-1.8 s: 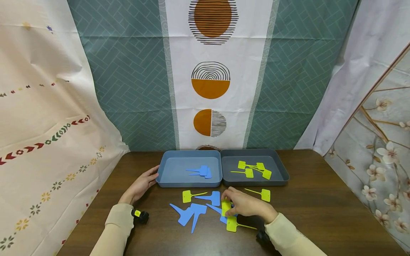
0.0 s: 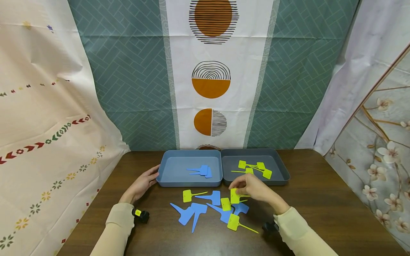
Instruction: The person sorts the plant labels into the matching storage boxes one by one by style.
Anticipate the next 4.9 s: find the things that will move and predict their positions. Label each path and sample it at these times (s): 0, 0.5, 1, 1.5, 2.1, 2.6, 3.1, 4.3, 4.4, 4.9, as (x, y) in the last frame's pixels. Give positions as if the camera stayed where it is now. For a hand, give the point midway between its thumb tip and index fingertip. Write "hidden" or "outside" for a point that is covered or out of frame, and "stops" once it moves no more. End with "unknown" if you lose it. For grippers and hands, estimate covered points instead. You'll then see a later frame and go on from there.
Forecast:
yellow-green plant label: (235, 196) (245, 190) (247, 183) (255, 162) (257, 151) (253, 148) (250, 163) stops
right hand: (232, 191) (241, 187) (244, 178) (253, 158) (256, 147) (251, 143) (255, 145) (254, 142) (253, 144) (254, 153)

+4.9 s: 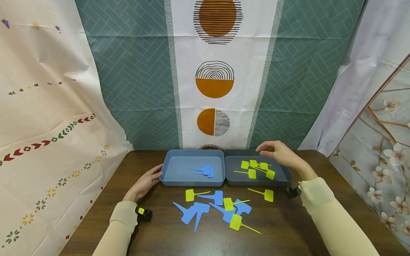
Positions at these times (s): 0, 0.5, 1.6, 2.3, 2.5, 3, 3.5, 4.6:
right hand: (257, 153) (258, 162) (263, 181) (266, 193) (266, 195) (263, 201) (262, 205) (260, 197)

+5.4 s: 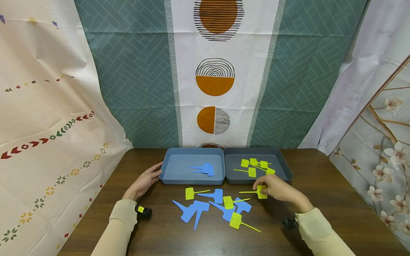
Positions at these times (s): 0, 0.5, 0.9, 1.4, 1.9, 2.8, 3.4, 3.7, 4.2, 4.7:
yellow-green plant label: (262, 192) (262, 189) (262, 186) (266, 173) (269, 155) (259, 145) (250, 147) (245, 165) stops
right hand: (257, 192) (256, 190) (256, 185) (260, 170) (264, 153) (254, 142) (244, 143) (246, 143) stops

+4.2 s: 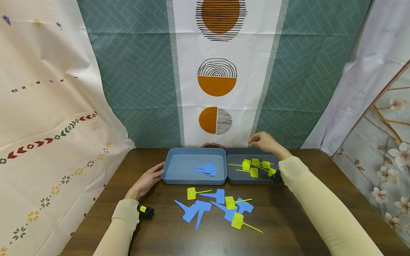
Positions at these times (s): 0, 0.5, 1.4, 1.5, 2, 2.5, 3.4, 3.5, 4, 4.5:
right hand: (249, 143) (250, 141) (247, 148) (246, 150) (243, 162) (239, 174) (227, 196) (227, 197) (226, 202) (226, 204)

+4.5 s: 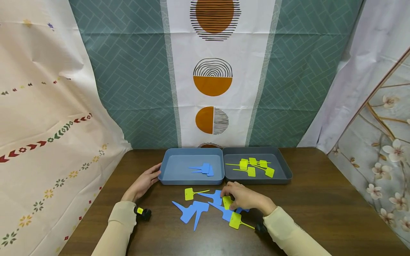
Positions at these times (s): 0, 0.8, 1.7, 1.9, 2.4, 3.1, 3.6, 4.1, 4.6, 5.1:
yellow-green plant label: (227, 203) (229, 200) (237, 185) (244, 178) (250, 173) (258, 159) (263, 151) (264, 149) (263, 158) (263, 158)
right hand: (224, 204) (225, 197) (235, 182) (242, 175) (249, 170) (256, 156) (261, 147) (261, 144) stops

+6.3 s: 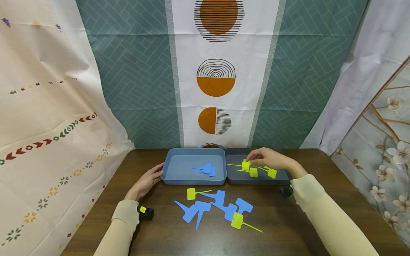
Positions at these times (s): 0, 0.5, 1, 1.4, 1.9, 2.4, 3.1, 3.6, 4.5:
blue plant label: (244, 206) (244, 206) (244, 206) (244, 206) (244, 206) (244, 206) (245, 204) (244, 201) (246, 193)
right hand: (247, 163) (242, 175) (240, 188) (241, 197) (241, 204) (242, 210) (241, 208) (240, 205) (241, 191)

